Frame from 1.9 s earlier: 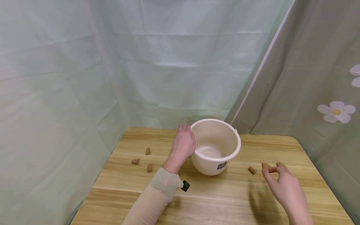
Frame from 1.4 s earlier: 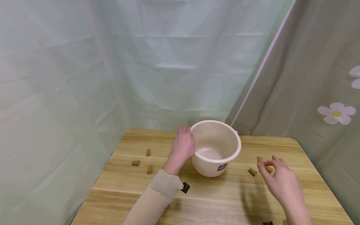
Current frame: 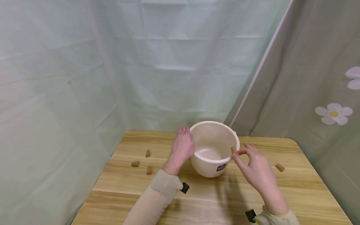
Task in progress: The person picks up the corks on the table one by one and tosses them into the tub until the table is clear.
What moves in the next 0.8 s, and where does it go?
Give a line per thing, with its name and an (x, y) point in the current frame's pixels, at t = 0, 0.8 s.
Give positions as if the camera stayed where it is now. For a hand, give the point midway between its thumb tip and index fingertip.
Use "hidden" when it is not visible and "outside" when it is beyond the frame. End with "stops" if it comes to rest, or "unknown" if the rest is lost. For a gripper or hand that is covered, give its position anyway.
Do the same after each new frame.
brown cork: (234, 151) (227, 149)

